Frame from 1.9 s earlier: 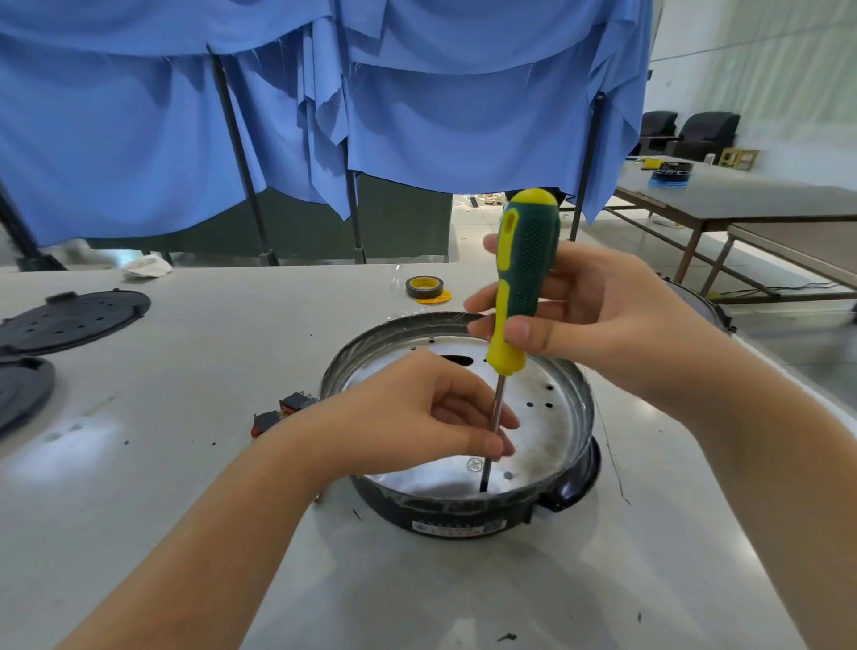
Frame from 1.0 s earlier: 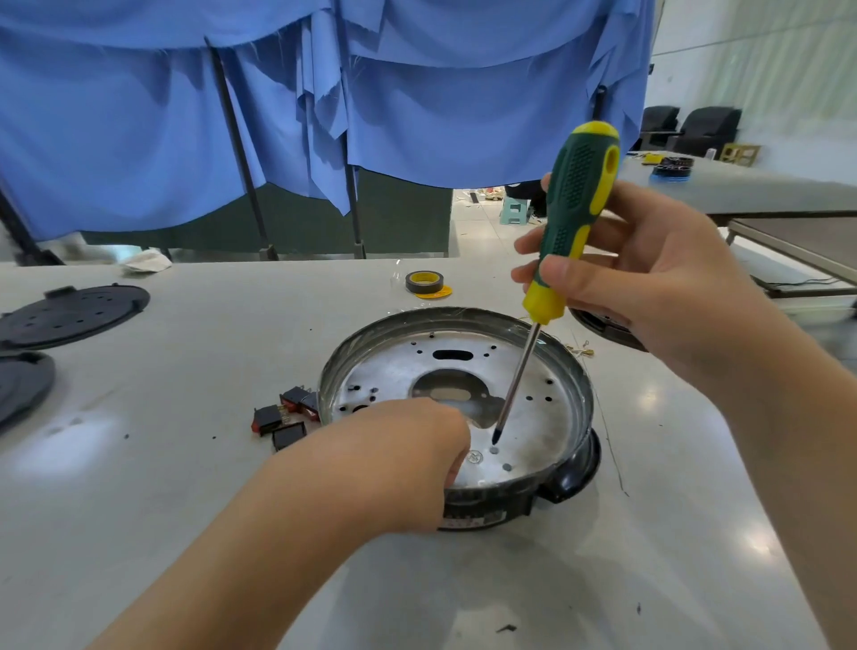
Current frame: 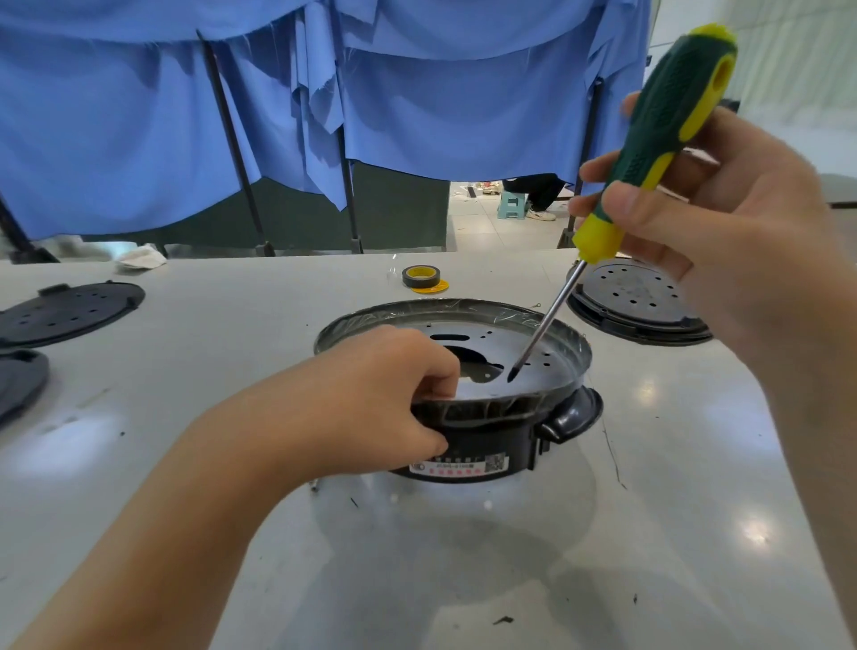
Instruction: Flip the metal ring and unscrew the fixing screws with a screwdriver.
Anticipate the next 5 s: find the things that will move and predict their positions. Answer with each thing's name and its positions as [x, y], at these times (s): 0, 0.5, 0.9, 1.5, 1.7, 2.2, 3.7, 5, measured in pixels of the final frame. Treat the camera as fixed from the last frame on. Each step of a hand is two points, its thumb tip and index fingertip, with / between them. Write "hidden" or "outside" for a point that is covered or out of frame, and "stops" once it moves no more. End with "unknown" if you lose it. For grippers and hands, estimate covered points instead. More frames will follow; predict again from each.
green and yellow screwdriver: [629, 188] [625, 199] [601, 233] [565, 288] [525, 364] [651, 390] [641, 469] [621, 348]
round perforated metal ring plate: [453, 362] [461, 391] stops
black plastic ring base: [462, 422] [467, 445] stops
left hand: [450, 429]/[433, 418] [461, 479]/[452, 466] [469, 505]/[453, 483] [465, 499]/[444, 474] [510, 518]/[451, 481] [498, 464]/[511, 472] [479, 457]/[450, 448] [515, 467]/[510, 478]
right hand: [610, 186]/[626, 118] [600, 196]/[626, 126] [570, 223]/[594, 152] [514, 316]/[513, 297] [485, 400]/[494, 384] [606, 372]/[614, 361] [476, 467]/[487, 467] [583, 322]/[584, 279]

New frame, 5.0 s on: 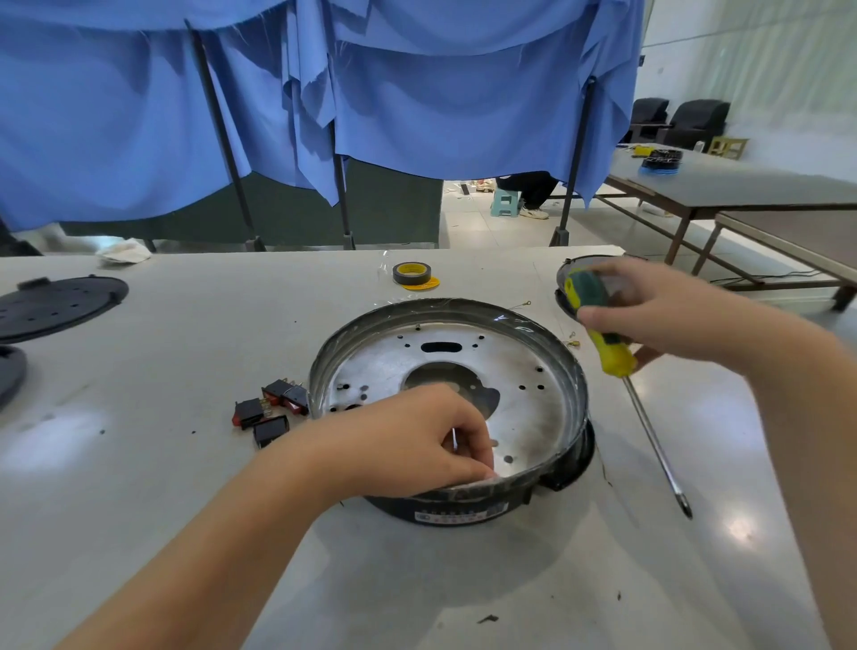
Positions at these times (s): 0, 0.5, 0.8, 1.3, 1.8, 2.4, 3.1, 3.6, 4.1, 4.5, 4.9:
green and yellow screwdriver: [609, 346] [538, 278] [513, 299] [512, 299] [519, 290] [523, 298] [519, 297] [506, 296] [523, 295] [513, 296] [507, 296]
left hand: [501, 466]/[496, 477] [460, 448]/[494, 477] [464, 449]/[497, 473] [468, 449]/[496, 476] [468, 449]/[495, 478] [466, 448]/[493, 475] [477, 441]/[517, 439] [510, 420]/[524, 404] [504, 418]/[523, 398] [509, 417]/[524, 393] [515, 420]/[519, 395]
right hand: [571, 320]/[573, 277] [533, 248]/[537, 192] [509, 277]/[499, 207] [516, 275]/[496, 201] [524, 268]/[495, 173] [479, 321]/[493, 229] [502, 296]/[486, 216] [488, 313]/[473, 234] [500, 315]/[476, 233] [503, 331]/[480, 239] [496, 325]/[473, 244]

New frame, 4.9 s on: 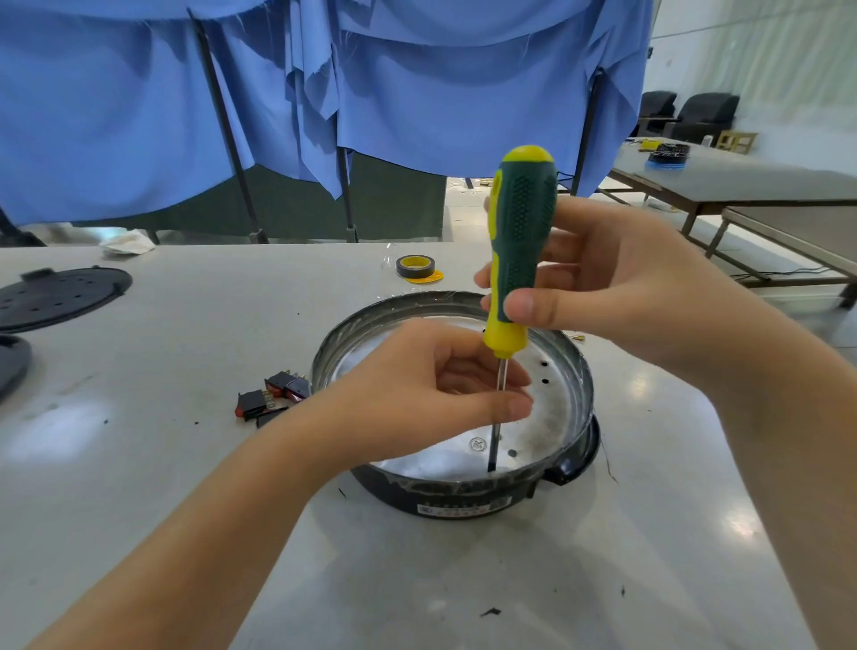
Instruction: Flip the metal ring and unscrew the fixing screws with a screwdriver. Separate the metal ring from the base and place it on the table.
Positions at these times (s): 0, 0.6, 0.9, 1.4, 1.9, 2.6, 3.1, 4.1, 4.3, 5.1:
green and yellow screwdriver: [513, 288] [499, 287] [502, 287] [507, 288] [530, 289] [575, 243] [609, 347] [572, 330] [572, 329] [594, 315]
round perforated metal ring plate: [453, 390] [453, 390] [453, 390] [453, 390] [453, 390] [453, 390] [453, 390] [453, 390] [453, 390] [452, 332]
long silver screw: hidden hidden hidden hidden hidden hidden hidden [366, 376] [286, 422] [285, 473]
left hand: [520, 414]/[524, 389] [522, 413]/[514, 396] [514, 414]/[518, 398] [519, 415]/[506, 400] [522, 419]/[510, 399] [490, 466]/[511, 469] [496, 463]/[500, 476] [368, 339]/[382, 342] [297, 394]/[304, 400] [292, 352]/[329, 379]
right hand: [502, 316]/[479, 234] [491, 312]/[480, 218] [514, 299]/[480, 220] [488, 317]/[474, 227] [499, 333]/[466, 253] [545, 265]/[535, 174] [568, 328]/[572, 321] [570, 356]/[577, 354] [571, 355]/[578, 355] [564, 338]/[585, 335]

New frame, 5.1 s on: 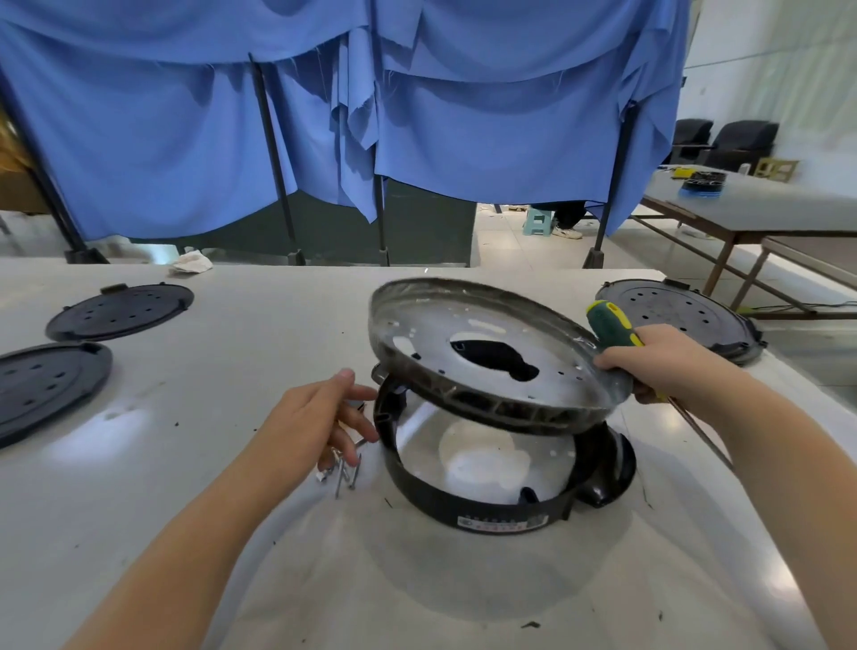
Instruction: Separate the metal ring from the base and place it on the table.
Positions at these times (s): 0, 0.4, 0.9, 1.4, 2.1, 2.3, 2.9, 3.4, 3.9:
green and yellow screwdriver: [629, 346] [620, 338] [593, 332] [587, 358] [597, 372] [590, 383] [609, 363] [609, 378] [639, 368]
round perforated metal ring plate: [495, 357] [476, 307] [424, 314] [399, 312] [402, 322] stops
black plastic ring base: [491, 453] [491, 453] [491, 453] [492, 428] [493, 433] [494, 434] [500, 423] [512, 448] [507, 449]
left hand: [347, 369]/[378, 396] [387, 352]/[405, 360] [366, 339]/[378, 358] [373, 326]/[383, 340] [413, 344]/[377, 374] [400, 394]/[381, 373] [386, 386]/[393, 386] [399, 427]/[384, 412] [406, 403]/[395, 379]
right hand: [599, 367]/[621, 365] [587, 341]/[595, 350] [548, 330]/[568, 346] [542, 379]/[563, 375] [559, 402]/[587, 375] [573, 409]/[596, 396] [586, 393]/[611, 388] [584, 403]/[604, 401] [614, 354]/[622, 343]

